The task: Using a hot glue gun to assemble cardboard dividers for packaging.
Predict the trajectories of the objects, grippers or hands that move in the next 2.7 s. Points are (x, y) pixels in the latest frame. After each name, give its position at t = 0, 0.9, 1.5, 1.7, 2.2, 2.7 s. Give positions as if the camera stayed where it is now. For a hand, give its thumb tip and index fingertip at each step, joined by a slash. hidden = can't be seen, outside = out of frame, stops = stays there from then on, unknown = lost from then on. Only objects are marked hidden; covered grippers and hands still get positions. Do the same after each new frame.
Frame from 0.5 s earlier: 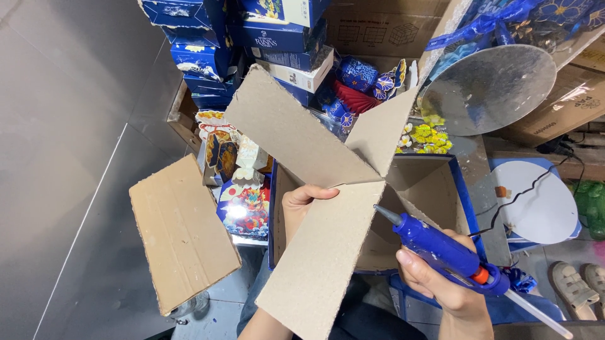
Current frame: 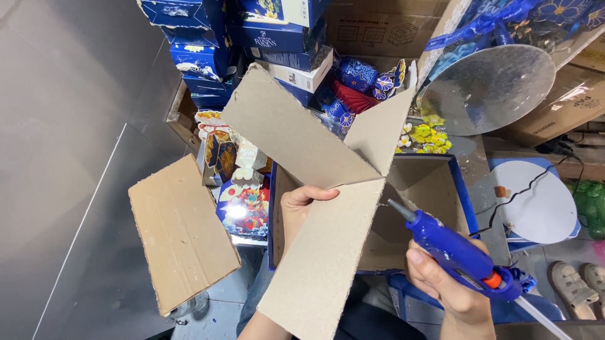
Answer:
right hand: (409, 252)/(410, 256) (409, 252)/(415, 256) (406, 252)/(430, 272) (405, 251)/(433, 279) (407, 257)/(438, 259) (407, 251)/(435, 270)

